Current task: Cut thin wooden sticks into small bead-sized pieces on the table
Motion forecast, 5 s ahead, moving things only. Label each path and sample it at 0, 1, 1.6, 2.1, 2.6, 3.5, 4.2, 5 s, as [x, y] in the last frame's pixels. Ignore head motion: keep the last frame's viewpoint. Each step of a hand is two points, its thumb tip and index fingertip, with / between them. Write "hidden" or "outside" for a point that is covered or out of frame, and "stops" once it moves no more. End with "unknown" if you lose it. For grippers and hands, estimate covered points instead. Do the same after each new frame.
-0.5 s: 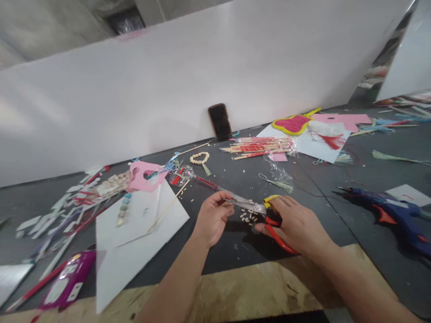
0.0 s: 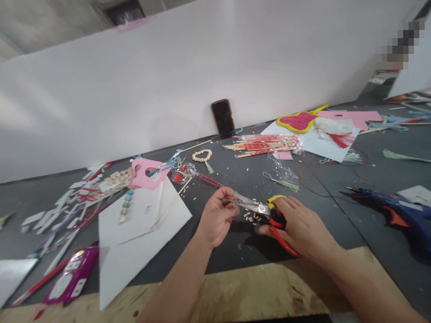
scissors with red and yellow handles: [265, 212] [268, 213] [284, 202] [291, 199] [290, 200] [268, 209] stops
short thin wooden stick: [233, 202] [235, 200] [242, 201] hidden hidden hidden hidden hidden
left hand: [242, 203]/[234, 197] [242, 203]/[232, 196] [244, 203]/[235, 199] [251, 213]/[262, 212] [262, 208]/[269, 213] [246, 202]/[242, 194] [246, 203]/[239, 189] [247, 199]/[236, 192]
right hand: [265, 223]/[272, 212] [267, 220]/[276, 216] [273, 205]/[291, 212] [278, 202]/[298, 211] [278, 203]/[297, 211] [267, 219]/[276, 212] [267, 219]/[275, 212] [269, 213]/[280, 214]

